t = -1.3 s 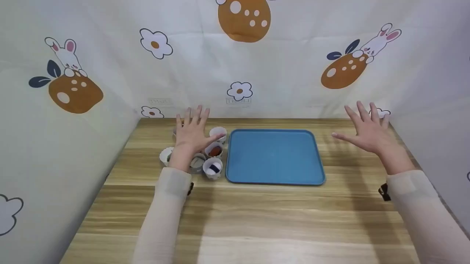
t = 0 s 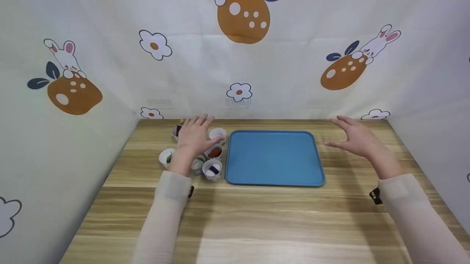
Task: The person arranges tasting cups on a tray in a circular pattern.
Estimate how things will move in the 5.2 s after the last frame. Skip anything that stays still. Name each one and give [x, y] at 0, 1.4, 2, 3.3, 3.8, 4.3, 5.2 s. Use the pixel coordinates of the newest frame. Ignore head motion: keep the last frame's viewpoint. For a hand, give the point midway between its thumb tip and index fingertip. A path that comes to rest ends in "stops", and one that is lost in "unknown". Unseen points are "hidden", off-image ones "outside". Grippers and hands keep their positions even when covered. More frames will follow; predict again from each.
left hand: [215, 129] [213, 131] [210, 131] [203, 132] [194, 135] [185, 138] [171, 147]
right hand: [325, 134] [316, 152] [313, 158] [311, 169] [310, 169] unknown

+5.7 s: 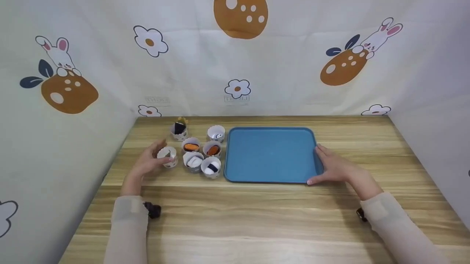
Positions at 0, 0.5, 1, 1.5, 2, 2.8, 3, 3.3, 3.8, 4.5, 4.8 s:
white paper cup with green-topped sushi: [167, 157] [167, 157] [168, 157] [169, 157] [169, 154] [172, 149] [174, 147] [178, 144] [189, 139] [201, 134] [207, 131]
left hand: [166, 151] [166, 155] [166, 157] [167, 158] [168, 156] [169, 150] [171, 149] [176, 145] [185, 140] [198, 135] [204, 133]

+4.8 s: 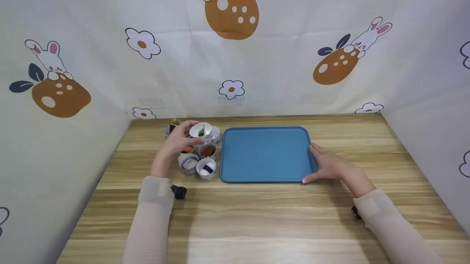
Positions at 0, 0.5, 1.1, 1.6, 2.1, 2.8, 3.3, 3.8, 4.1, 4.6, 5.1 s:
white paper cup with green-topped sushi: [201, 133] [211, 129] [225, 128] [231, 127] [238, 124] [252, 122] [260, 123] [263, 127] [266, 128] stops
left hand: [199, 134] [209, 131] [222, 129] [229, 128] [236, 126] [250, 123] [257, 124] [261, 128] stops

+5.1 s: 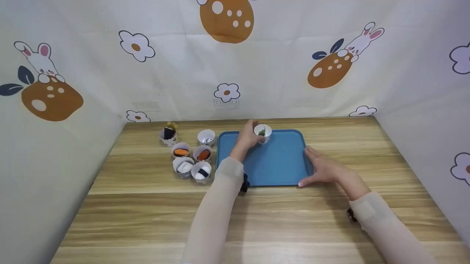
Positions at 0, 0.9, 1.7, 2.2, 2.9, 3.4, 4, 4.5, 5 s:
left hand: [259, 132] [260, 119] [250, 112] [240, 109] [219, 107] [201, 108] [181, 113] [168, 119] [159, 123]

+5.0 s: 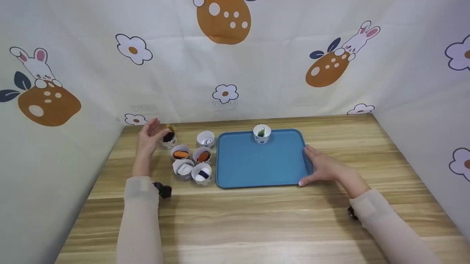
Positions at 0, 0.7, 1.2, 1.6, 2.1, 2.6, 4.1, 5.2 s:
paper cup with seaweed hand roll and yellow topping: [168, 139] [168, 139] [168, 138] [168, 137] [167, 138] [165, 136] [167, 130] [179, 124]
left hand: [158, 126] [157, 135] [161, 138] [163, 140] [161, 140] [159, 139] [161, 133] [171, 127]

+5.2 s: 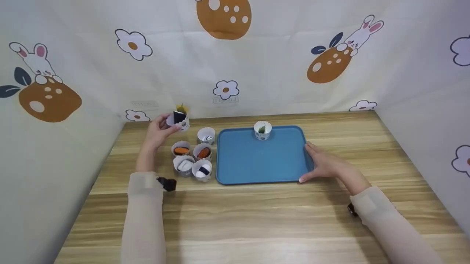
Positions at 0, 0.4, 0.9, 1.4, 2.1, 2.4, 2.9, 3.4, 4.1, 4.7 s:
paper cup with seaweed hand roll and yellow topping: [178, 120] [185, 119] [196, 119] [211, 118] [234, 121] [244, 127] [259, 134] [269, 140] [274, 146] [276, 141]
left hand: [172, 123] [180, 122] [191, 121] [205, 120] [229, 123] [240, 128] [256, 134] [266, 141] [269, 147] [269, 147]

